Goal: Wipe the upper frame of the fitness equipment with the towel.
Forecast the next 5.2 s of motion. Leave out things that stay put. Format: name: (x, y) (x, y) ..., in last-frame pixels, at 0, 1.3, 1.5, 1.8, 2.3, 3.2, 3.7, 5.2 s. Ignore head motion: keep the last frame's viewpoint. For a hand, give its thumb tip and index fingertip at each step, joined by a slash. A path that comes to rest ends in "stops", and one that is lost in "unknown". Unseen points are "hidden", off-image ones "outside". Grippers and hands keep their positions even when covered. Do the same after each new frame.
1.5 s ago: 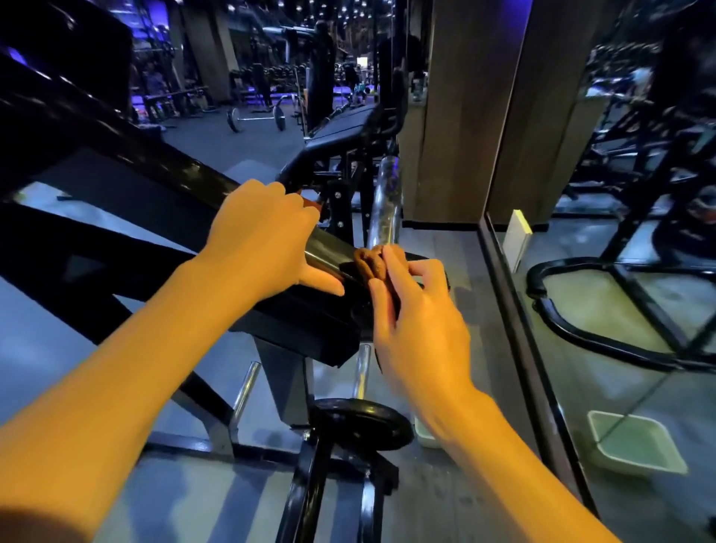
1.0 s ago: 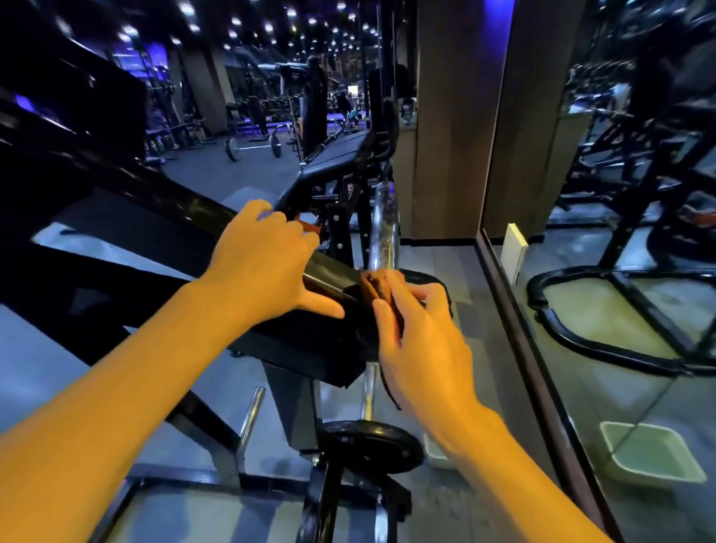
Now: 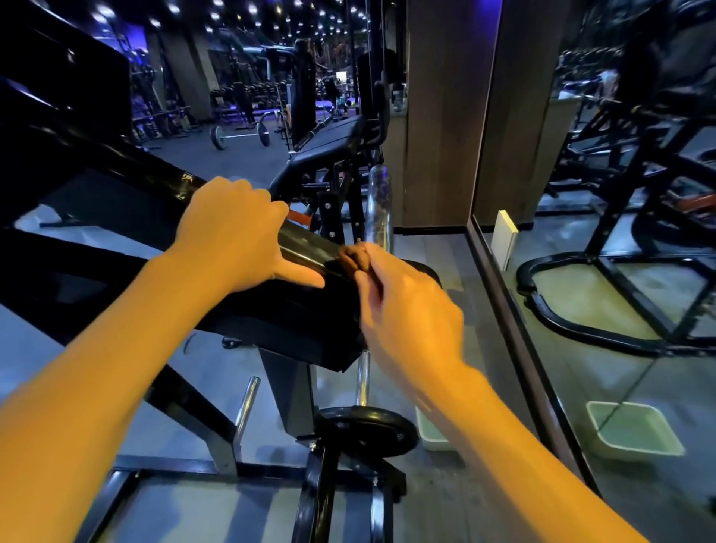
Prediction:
brown towel: (355, 260) (326, 248) (409, 286) (322, 249) (327, 243) (405, 281) (391, 275) (298, 241)
left hand: (328, 288)/(265, 239) (326, 283)/(270, 226) (325, 282)/(264, 233) (329, 279)/(270, 225) (331, 281)/(270, 226) (326, 279)/(263, 234) (324, 281)/(268, 224) (315, 261)/(271, 219)
right hand: (364, 272)/(359, 270) (337, 261)/(336, 235) (419, 297)/(413, 272) (327, 265)/(329, 238) (337, 252)/(342, 249) (421, 287)/(412, 293) (406, 283)/(393, 275) (315, 250)/(307, 248)

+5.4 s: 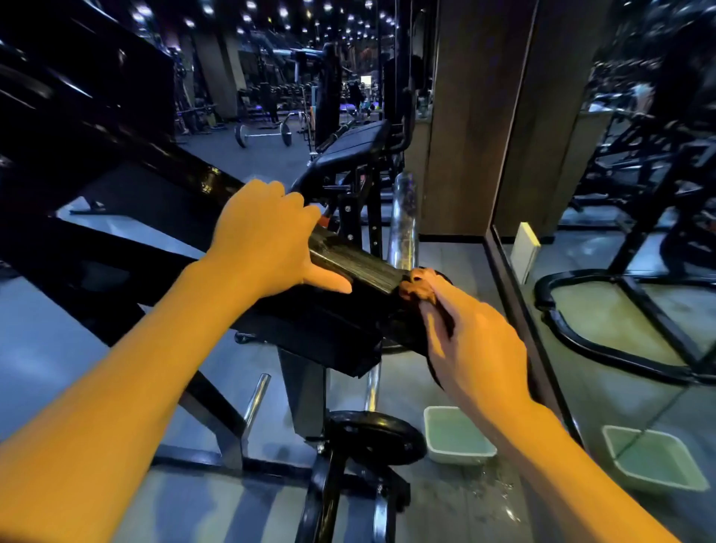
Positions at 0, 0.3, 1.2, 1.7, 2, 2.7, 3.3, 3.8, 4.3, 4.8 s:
brown towel: (415, 288) (402, 276) (357, 252) (498, 332) (473, 323) (407, 300) (404, 264) (358, 247) (369, 264) (419, 280)
black machine lever arm with chrome weight peg: (199, 199) (199, 199) (199, 199) (199, 199) (199, 199) (199, 199) (174, 188) (178, 186) stops
right hand: (429, 303)/(419, 293) (414, 287)/(400, 277) (375, 258)/(363, 249) (501, 275)/(480, 292) unknown

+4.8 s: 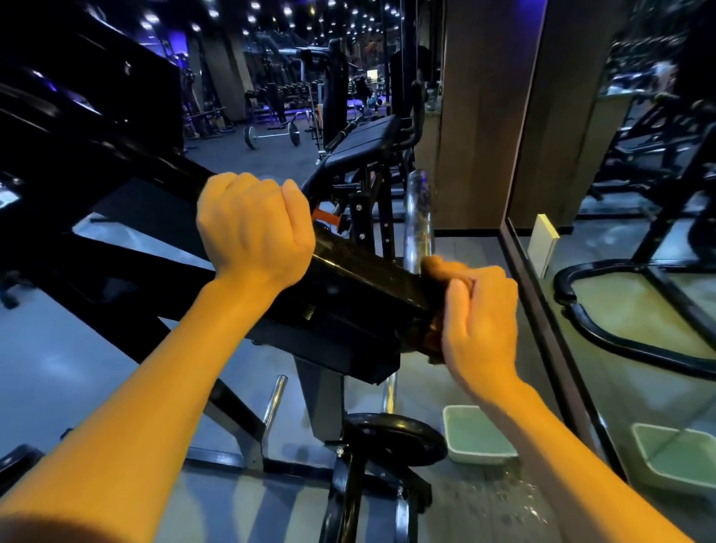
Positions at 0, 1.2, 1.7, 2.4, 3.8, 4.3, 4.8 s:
brown towel: (439, 286) (458, 293) (428, 283) (443, 291) (393, 245) (336, 237) (373, 217)
black machine lever arm with chrome weight peg: (192, 198) (206, 197) (219, 197) (212, 209) (201, 195) stops
left hand: (280, 175)/(273, 225) (277, 177)/(273, 229) (278, 176)/(279, 223) (277, 173)/(268, 220) (293, 177)/(287, 220) (320, 194)/(330, 217) (390, 182)/(366, 205)
right hand: (460, 275)/(436, 272) (470, 268)/(456, 303) (444, 265)/(426, 288) (455, 286)/(435, 282) (420, 219)/(390, 198) (344, 256)/(333, 195) (384, 236)/(364, 212)

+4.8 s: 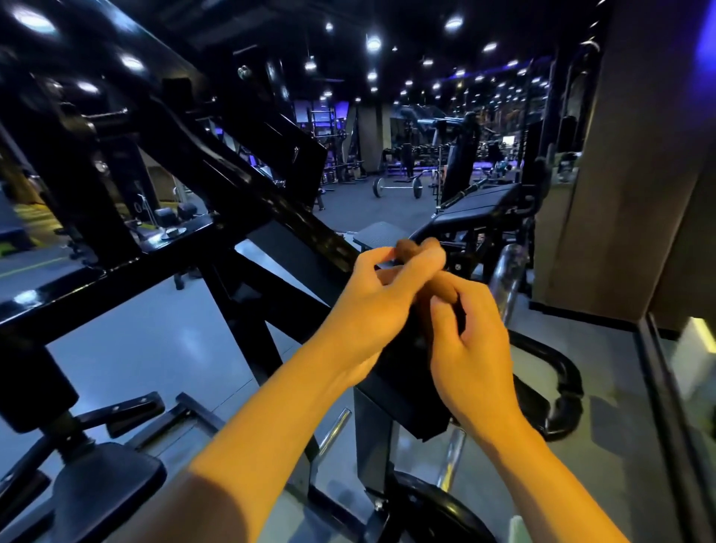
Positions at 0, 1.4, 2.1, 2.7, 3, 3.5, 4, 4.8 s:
brown towel: (431, 282) (411, 289) (338, 235) (320, 223) (361, 249) (343, 241) (316, 230) (263, 179)
black machine lever arm with chrome weight peg: (313, 252) (309, 245) (289, 230) (274, 221) (272, 218) (272, 215) (258, 205) (244, 203)
left hand: (444, 258)/(431, 271) (292, 177)/(295, 197) (267, 157)/(251, 192) (263, 161)/(252, 193) (265, 160)/(253, 193) (262, 160)/(256, 190) (240, 143)/(235, 172) (234, 138)/(241, 167)
right hand: (438, 299)/(423, 276) (418, 307)/(425, 277) (342, 252)/(349, 225) (324, 239)/(332, 212) (363, 267)/(373, 238) (348, 257)/(354, 229) (324, 245)/(327, 214) (268, 193)/(270, 169)

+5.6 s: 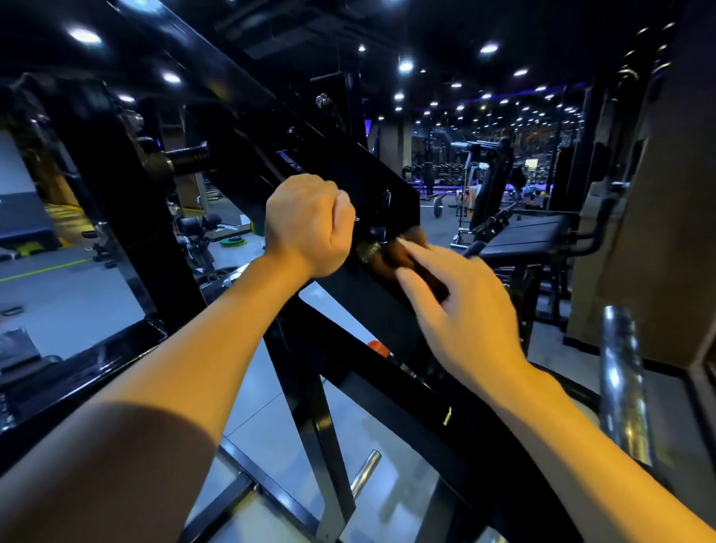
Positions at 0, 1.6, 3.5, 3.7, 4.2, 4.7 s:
brown towel: (397, 254) (432, 286) (607, 436) (591, 434) (564, 399) (465, 331)
black machine lever arm with chrome weight peg: (358, 269) (367, 278) (427, 326) (427, 326) (427, 326) (403, 305)
left hand: (334, 186)/(332, 217) (336, 186)/(328, 216) (547, 484)/(532, 462) (553, 470)/(529, 469) (353, 231)/(357, 215) (360, 210)/(350, 238)
right hand: (403, 267)/(397, 239) (447, 299)/(437, 268) outside/(634, 399) (617, 404)/(596, 388) (560, 426)/(568, 398) (464, 353)/(474, 309)

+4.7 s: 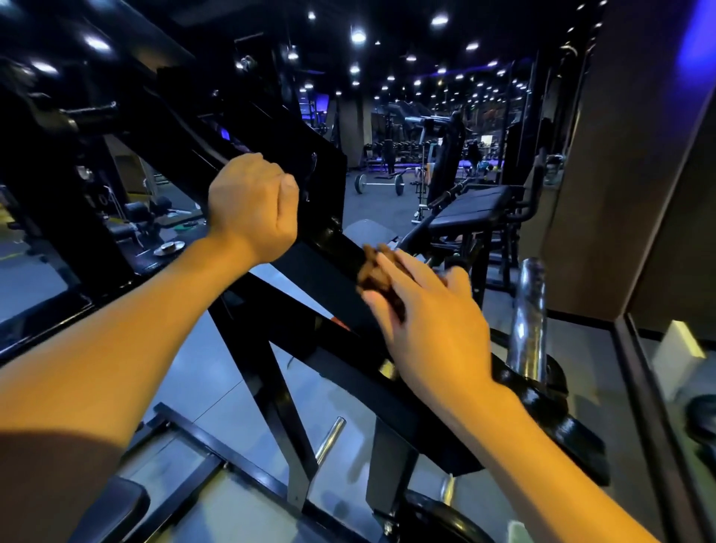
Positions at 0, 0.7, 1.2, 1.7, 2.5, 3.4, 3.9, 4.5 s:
brown towel: (377, 274) (337, 250) (322, 233) (344, 250) (465, 349) (588, 440) (652, 496) (498, 531)
black machine lever arm with chrome weight peg: (317, 252) (284, 230) (282, 225) (305, 245) (329, 260) (361, 281) (369, 305) (369, 305)
left hand: (278, 168)/(276, 199) (257, 144)/(255, 178) (250, 143)/(253, 178) (286, 176)/(279, 193) (410, 265)/(384, 298) (427, 277)/(412, 315) (463, 361)/(458, 350) (484, 507)/(490, 493)
right hand: (374, 292)/(387, 255) (336, 275)/(344, 235) (316, 257)/(321, 218) (340, 279)/(347, 236) (469, 392)/(474, 335) (585, 472)/(588, 420) (650, 469)/(626, 444) (524, 465)/(485, 429)

